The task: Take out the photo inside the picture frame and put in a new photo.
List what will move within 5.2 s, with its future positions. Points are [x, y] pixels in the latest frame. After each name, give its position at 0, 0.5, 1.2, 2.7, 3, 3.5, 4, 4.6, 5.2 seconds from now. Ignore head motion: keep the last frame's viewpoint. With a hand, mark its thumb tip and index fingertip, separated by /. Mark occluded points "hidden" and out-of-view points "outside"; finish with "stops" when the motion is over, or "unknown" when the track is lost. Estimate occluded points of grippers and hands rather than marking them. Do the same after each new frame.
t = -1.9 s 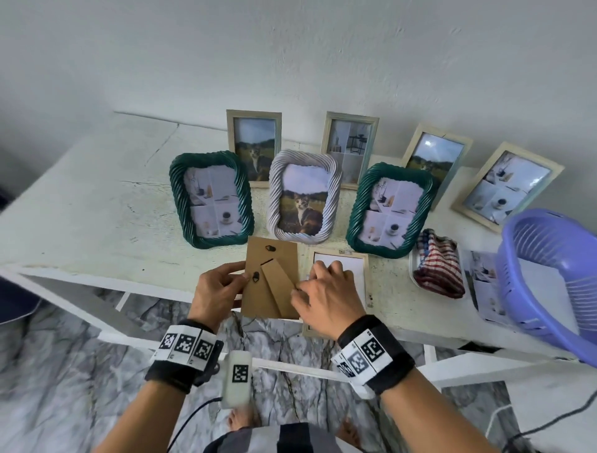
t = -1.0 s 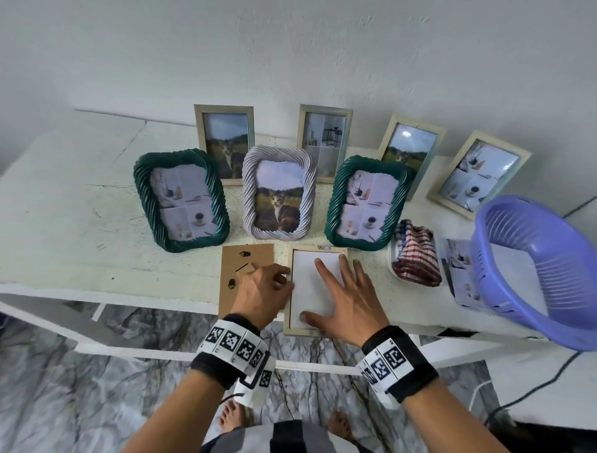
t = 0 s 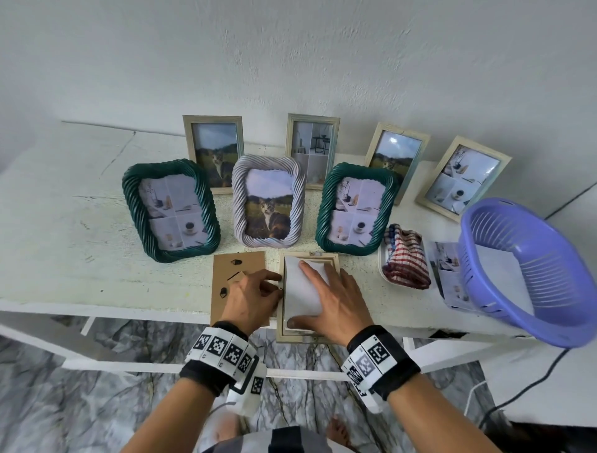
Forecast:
landscape cat photo: [307, 293] [315, 280] [324, 278] [462, 291] [455, 281] stops
interior collage photo: [504, 278] [504, 278] [504, 278] [504, 278] [504, 278] [504, 278] [501, 278] [545, 217] [330, 241]
left hand: [280, 290]/[282, 279] [292, 273]/[293, 261] [309, 265]/[326, 268] [450, 263]/[440, 268] [470, 243]/[461, 248] [476, 253]/[463, 242] [476, 251]/[464, 241] [483, 224]/[474, 211] [304, 246]/[300, 238]
right hand: [287, 323]/[305, 258] [305, 297]/[332, 242] [334, 276]/[323, 270] [478, 280]/[489, 288] [553, 236]/[541, 244] [486, 254]/[492, 240] [482, 249]/[482, 238] [536, 170]/[528, 168] [351, 246]/[354, 227]

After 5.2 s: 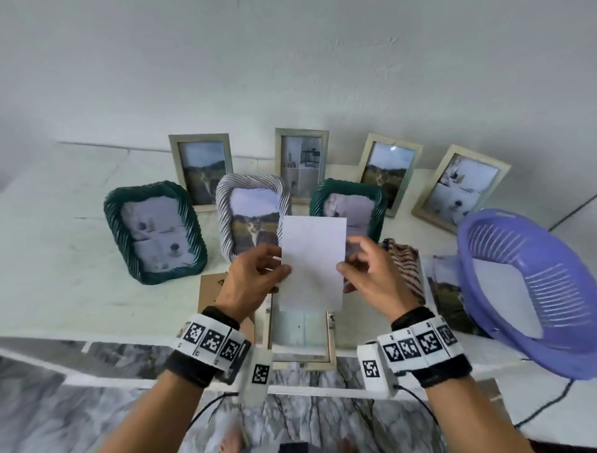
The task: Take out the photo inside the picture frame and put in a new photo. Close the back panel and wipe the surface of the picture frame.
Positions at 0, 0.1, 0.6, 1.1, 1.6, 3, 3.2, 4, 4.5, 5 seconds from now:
brown back panel with stand: [222, 304] [222, 304] [222, 304] [222, 304] [222, 304] [254, 301] [292, 314] [293, 320] [295, 316] [298, 316]
interior collage photo: [312, 263] [303, 275] [297, 306] [297, 313] [296, 319] [298, 285] hidden hidden hidden hidden
left hand: [287, 267]/[284, 259] [279, 277]/[277, 269] [276, 303]/[269, 294] [276, 316]/[274, 276] [272, 314]/[278, 297] [217, 300]/[228, 289] [257, 308]/[267, 301] [269, 319]/[270, 305] [279, 320]/[273, 296] [285, 327]/[275, 294]
right hand: [337, 267]/[339, 246] [327, 279]/[328, 267] [325, 303]/[326, 296] [321, 319]/[319, 299] [319, 322]/[316, 303] [280, 302]/[276, 291] [317, 318]/[312, 307] [301, 349]/[307, 328] [314, 332]/[314, 312] [333, 319]/[325, 306]

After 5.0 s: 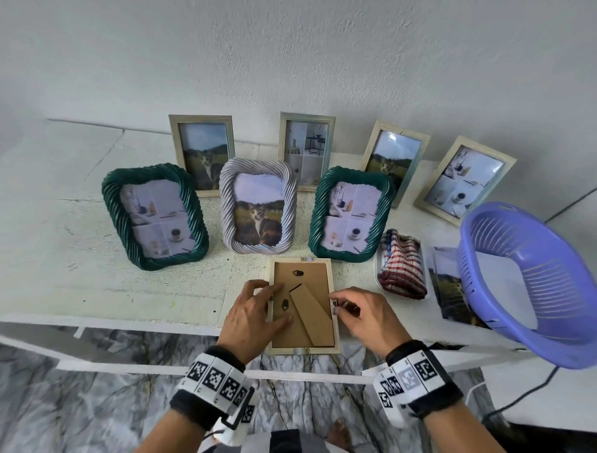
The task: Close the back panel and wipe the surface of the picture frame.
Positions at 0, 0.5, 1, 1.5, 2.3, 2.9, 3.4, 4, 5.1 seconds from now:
left hand: [290, 315]/[279, 282] [291, 316]/[279, 282] [290, 317]/[279, 283] [290, 317]/[278, 283] [278, 299]/[273, 287] [276, 299]/[283, 293] [279, 302]/[277, 284] stops
right hand: [337, 308]/[329, 295] [334, 306]/[330, 303] [330, 306]/[334, 302] [329, 303]/[338, 302] [319, 314]/[329, 289] [318, 315]/[327, 290] [307, 277]/[316, 251] [313, 277]/[309, 267] [290, 347]/[311, 284]

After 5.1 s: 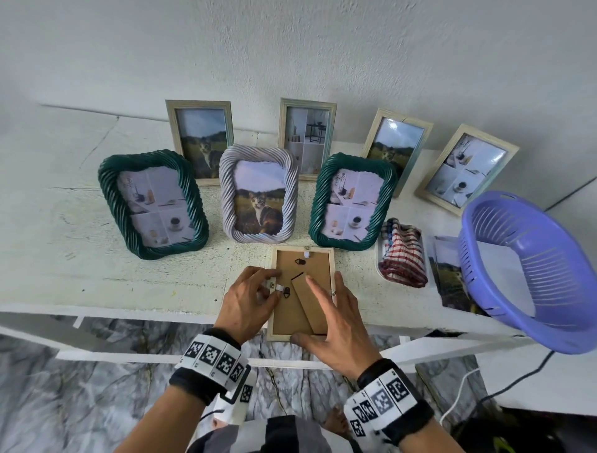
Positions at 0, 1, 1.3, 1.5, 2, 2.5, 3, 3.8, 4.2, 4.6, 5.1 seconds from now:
light wooden picture frame: [302, 293] [304, 293] [342, 285] [358, 289] [311, 291] [300, 298] [301, 297] [307, 290] [312, 296] [307, 285] [302, 285]
interior collage photo: hidden hidden [339, 285] [358, 289] [311, 290] [300, 297] [301, 296] [304, 290] [306, 296] [305, 285] [302, 284]
checkered cloth: [402, 253] [402, 253] [402, 253] [402, 253] [402, 253] [400, 253] [407, 248] [307, 259] [301, 268] [320, 264] [288, 310]
left hand: [280, 292]/[280, 274] [286, 277]/[275, 251] [304, 270]/[319, 252] [302, 278]/[308, 260] [277, 277]/[272, 244] [268, 277]/[264, 242] [268, 274]/[263, 239] [271, 266]/[271, 230] [273, 271]/[273, 234] [268, 261]/[268, 224] [264, 260]/[266, 225]
right hand: [292, 335]/[313, 273] [311, 294]/[320, 259] [330, 286]/[349, 241] [368, 285]/[378, 243] [338, 297]/[344, 261] [395, 233]/[409, 228] [402, 240]/[413, 224] [314, 286]/[309, 255] [311, 299]/[301, 270] [325, 296]/[320, 265] [308, 332]/[295, 315]

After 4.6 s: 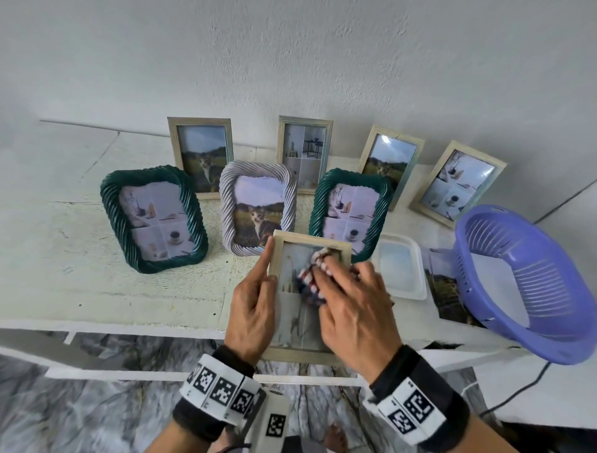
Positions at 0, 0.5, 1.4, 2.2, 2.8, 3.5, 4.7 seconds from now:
light wooden picture frame: [307, 298] [302, 298] [300, 295] [301, 298] [314, 304] [288, 284] [309, 289]
interior collage photo: [305, 298] [302, 296] [300, 295] [301, 298] [314, 303] [288, 283] [309, 287]
checkered cloth: [319, 276] [287, 323] [318, 326] [317, 341] [340, 279] [401, 278] [406, 268]
left hand: [268, 274]/[268, 238] [265, 273]/[266, 238] [263, 270]/[267, 236] [263, 273]/[269, 240] [274, 274]/[281, 238] [247, 264]/[246, 229] [299, 264]/[275, 228]
right hand: [325, 308]/[319, 277] [308, 345]/[295, 328] [332, 328]/[318, 323] [334, 342]/[319, 342] [350, 294]/[347, 278] [405, 264]/[405, 244] [351, 271]/[335, 263]

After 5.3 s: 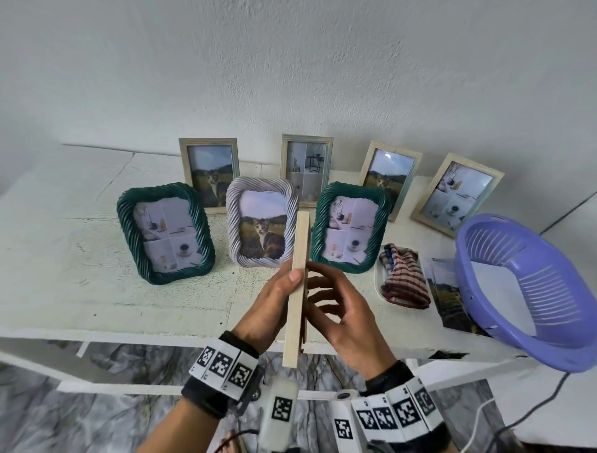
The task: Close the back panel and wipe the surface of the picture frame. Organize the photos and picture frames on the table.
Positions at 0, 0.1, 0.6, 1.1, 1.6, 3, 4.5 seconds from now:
light wooden picture frame: [297, 290] [298, 289] [300, 287] [321, 287] [314, 290] [302, 291] [295, 292]
interior collage photo: hidden hidden hidden [321, 284] [314, 289] [302, 291] [295, 291]
checkered cloth: [404, 276] [404, 276] [404, 276] [404, 276] [404, 276] [323, 304] [321, 319]
left hand: [311, 271]/[317, 266] [308, 272]/[316, 264] [310, 273]/[302, 250] [280, 252]/[290, 241] [274, 252]/[281, 251] [269, 251]/[264, 289] [270, 256]/[278, 288]
right hand: [302, 303]/[307, 267] [306, 302]/[310, 271] [326, 293]/[325, 285] [372, 264]/[344, 260] [355, 270]/[329, 271] [331, 327]/[331, 316] [331, 324]/[323, 317]

